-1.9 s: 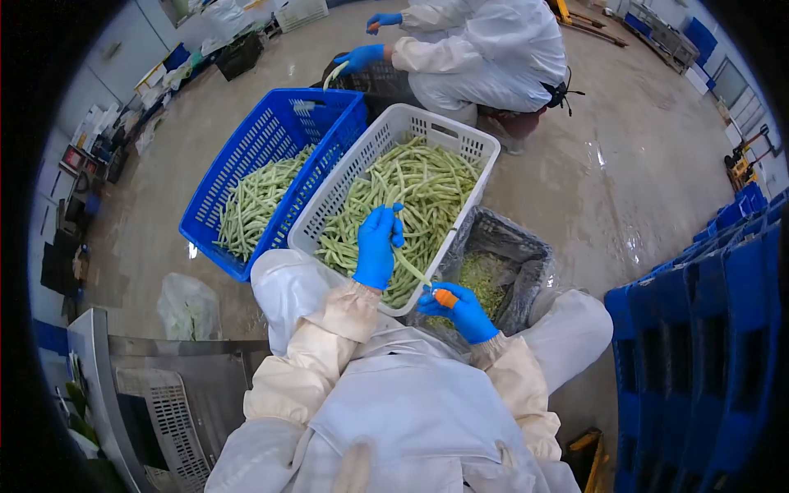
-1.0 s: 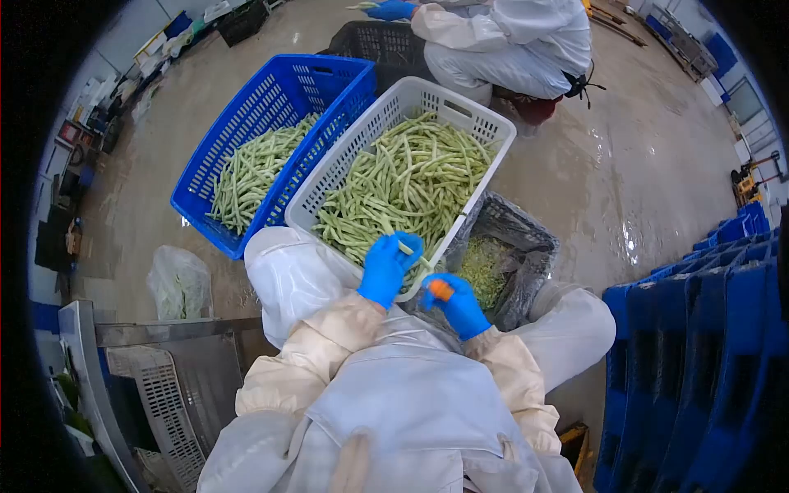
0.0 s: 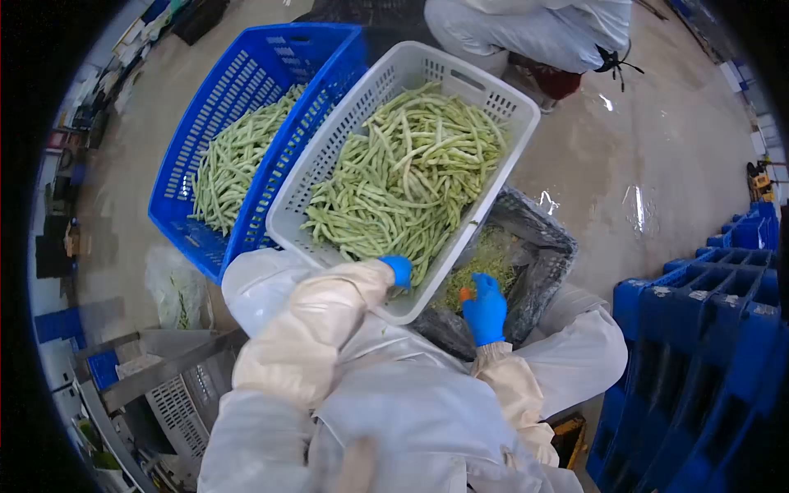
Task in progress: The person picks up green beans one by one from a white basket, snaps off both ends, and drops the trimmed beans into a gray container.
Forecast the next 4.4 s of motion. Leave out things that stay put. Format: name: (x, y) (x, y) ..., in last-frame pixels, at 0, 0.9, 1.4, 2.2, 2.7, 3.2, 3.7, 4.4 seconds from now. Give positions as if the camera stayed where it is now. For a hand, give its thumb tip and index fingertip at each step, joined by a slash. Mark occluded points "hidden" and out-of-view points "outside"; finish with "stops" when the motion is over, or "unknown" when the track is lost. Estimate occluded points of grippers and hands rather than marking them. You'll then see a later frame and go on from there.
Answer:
green bean: hidden (418, 304) (427, 289) (413, 243) (421, 248) (420, 240) (370, 225) hidden
left hand: (408, 285)/(401, 275) (401, 312)/(414, 300) (422, 296)/(423, 282) (406, 236)/(420, 222) (408, 227)/(429, 210) (414, 230)/(425, 214) (367, 232)/(376, 224) (188, 180)/(185, 175)
right hand: (465, 291)/(475, 279) (477, 308)/(475, 290) (478, 309)/(472, 294) (492, 298)/(486, 294) (456, 324)/(444, 312) (456, 307)/(449, 302) (514, 285)/(509, 280) (484, 287)/(490, 277)

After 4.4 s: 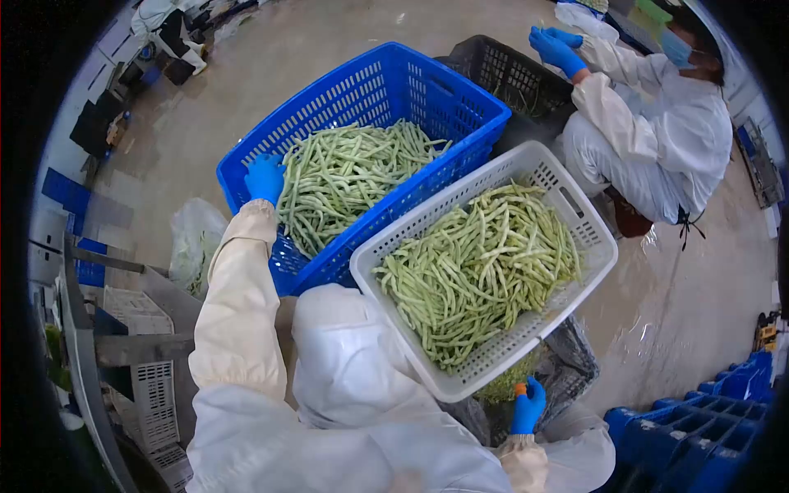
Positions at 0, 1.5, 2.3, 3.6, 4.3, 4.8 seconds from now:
green bean: hidden hidden hidden (522, 398) (498, 402) hidden
left hand: (282, 166)/(280, 158) (416, 190)/(416, 197) (455, 321)/(454, 314) (524, 395)/(525, 395) (504, 403)/(507, 401) (465, 312)/(461, 300)
right hand: (519, 388)/(527, 381) (531, 390)/(531, 385) (552, 405)/(559, 392) (518, 424)/(525, 416) (549, 413)/(559, 407) (533, 402)/(542, 391)

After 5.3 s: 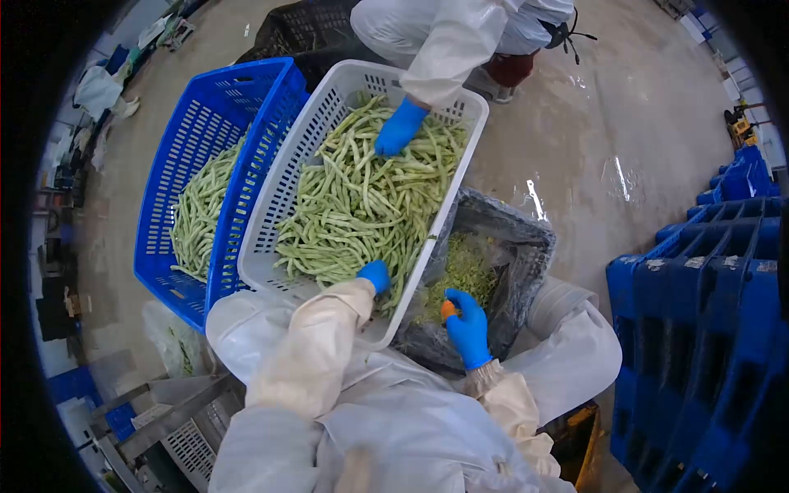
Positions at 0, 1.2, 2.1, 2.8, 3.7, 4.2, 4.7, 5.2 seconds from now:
green bean: hidden hidden hidden hidden (390, 261) (434, 308) (422, 315) (417, 317)
left hand: (384, 274)/(382, 273) (419, 314)/(425, 295) (402, 334)/(406, 323) (283, 218)/(285, 213) (375, 273)/(382, 259) (420, 324)/(427, 302) (408, 324)/(416, 310) (412, 322)/(412, 309)
right hand: (446, 306)/(451, 293) (443, 343)/(446, 336) (460, 322)/(459, 313) (464, 308)/(467, 302) (441, 309)/(450, 296) (480, 311)/(492, 295) (468, 324)/(465, 312) (464, 327)/(459, 321)

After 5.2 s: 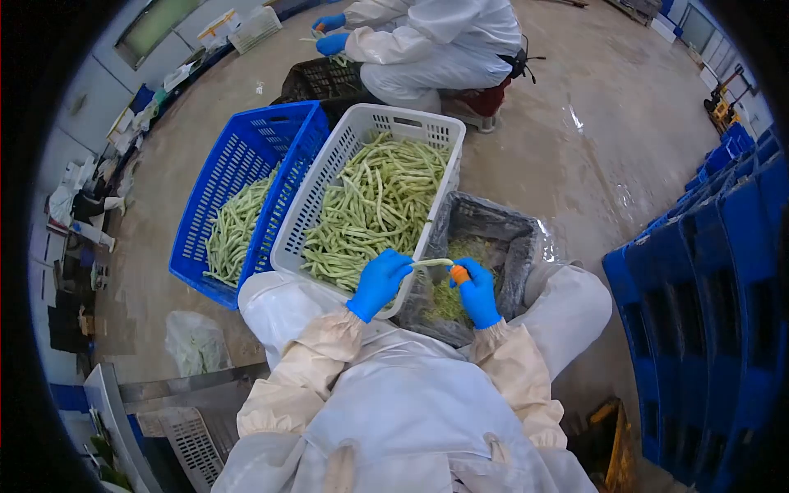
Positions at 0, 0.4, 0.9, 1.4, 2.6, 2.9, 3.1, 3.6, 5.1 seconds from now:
green bean: (415, 265) (392, 218) (406, 231) (431, 240) hidden hidden hidden hidden hidden
green bean: hidden hidden hidden hidden hidden hidden hidden (404, 261) (428, 236)
left hand: (411, 270)/(412, 260) (386, 206)/(401, 202) (389, 210)/(409, 205) (425, 249)/(428, 241) (367, 274)/(367, 275) (360, 289)/(361, 287) (352, 289)/(353, 287) (400, 267)/(400, 256) (430, 229)/(437, 226)
right hand: (453, 269)/(450, 268) (474, 270)/(471, 269) (441, 278)/(432, 271) (433, 279)/(432, 275) (453, 260)/(457, 252) (439, 266)/(442, 259) (436, 270)/(439, 263) (428, 273)/(427, 266) (438, 277)/(434, 280)

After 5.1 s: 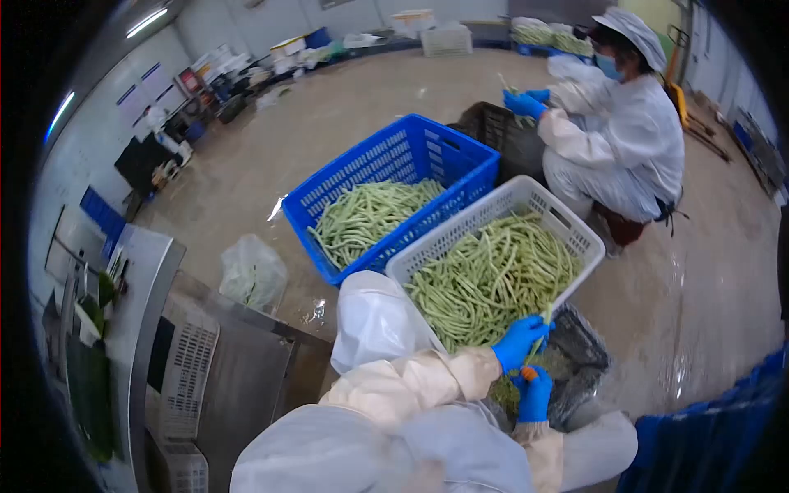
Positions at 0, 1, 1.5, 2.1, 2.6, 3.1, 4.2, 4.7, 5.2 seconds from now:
green bean: (541, 333) (523, 342) hidden hidden hidden hidden hidden hidden hidden
green bean: hidden hidden hidden hidden hidden (517, 330) (524, 346) (512, 354) (378, 168)
left hand: (547, 329)/(552, 328) (521, 346)/(526, 346) (414, 241)/(414, 246) (479, 297)/(479, 297) (493, 285)/(494, 286) (520, 323)/(524, 321) (514, 349)/(521, 341) (507, 355)/(506, 359) (376, 176)/(365, 159)
right hand: (528, 369)/(523, 369) (500, 365)/(498, 363) (563, 364)/(562, 362) (516, 370)/(525, 364) (523, 354)/(528, 348) (521, 360)/(518, 354) (544, 366)/(545, 361) (533, 372)/(536, 371) (540, 367)/(542, 367)

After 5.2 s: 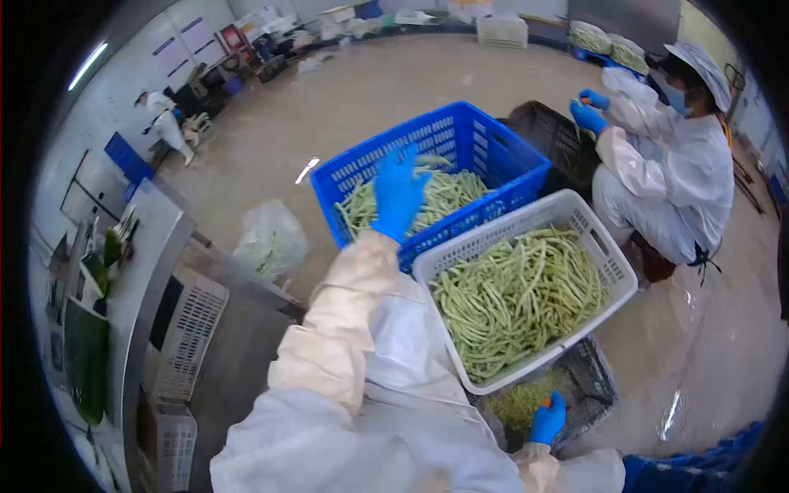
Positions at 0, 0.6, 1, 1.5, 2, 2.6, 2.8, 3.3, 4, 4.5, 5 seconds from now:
green bean: hidden hidden hidden hidden hidden (533, 370) (533, 370) (551, 335) (559, 355) (569, 358) hidden
left hand: (423, 170)/(413, 148) (416, 192)/(399, 174) (494, 259)/(492, 255) (491, 307)/(491, 304) (497, 301)/(497, 301) (523, 369)/(530, 363) (521, 368)/(530, 363) (555, 326)/(563, 330) (569, 337)/(578, 334) (564, 365)/(565, 368) (431, 204)/(427, 187)
right hand: (551, 397)/(553, 397) (529, 396)/(538, 391) (527, 398)/(535, 384) (517, 394)/(523, 385) (513, 402)/(517, 394) (552, 401)/(550, 392) (549, 402)/(544, 398) (580, 415)/(576, 412) (547, 403)/(539, 396) (509, 400)/(512, 396) (568, 406)/(565, 404)

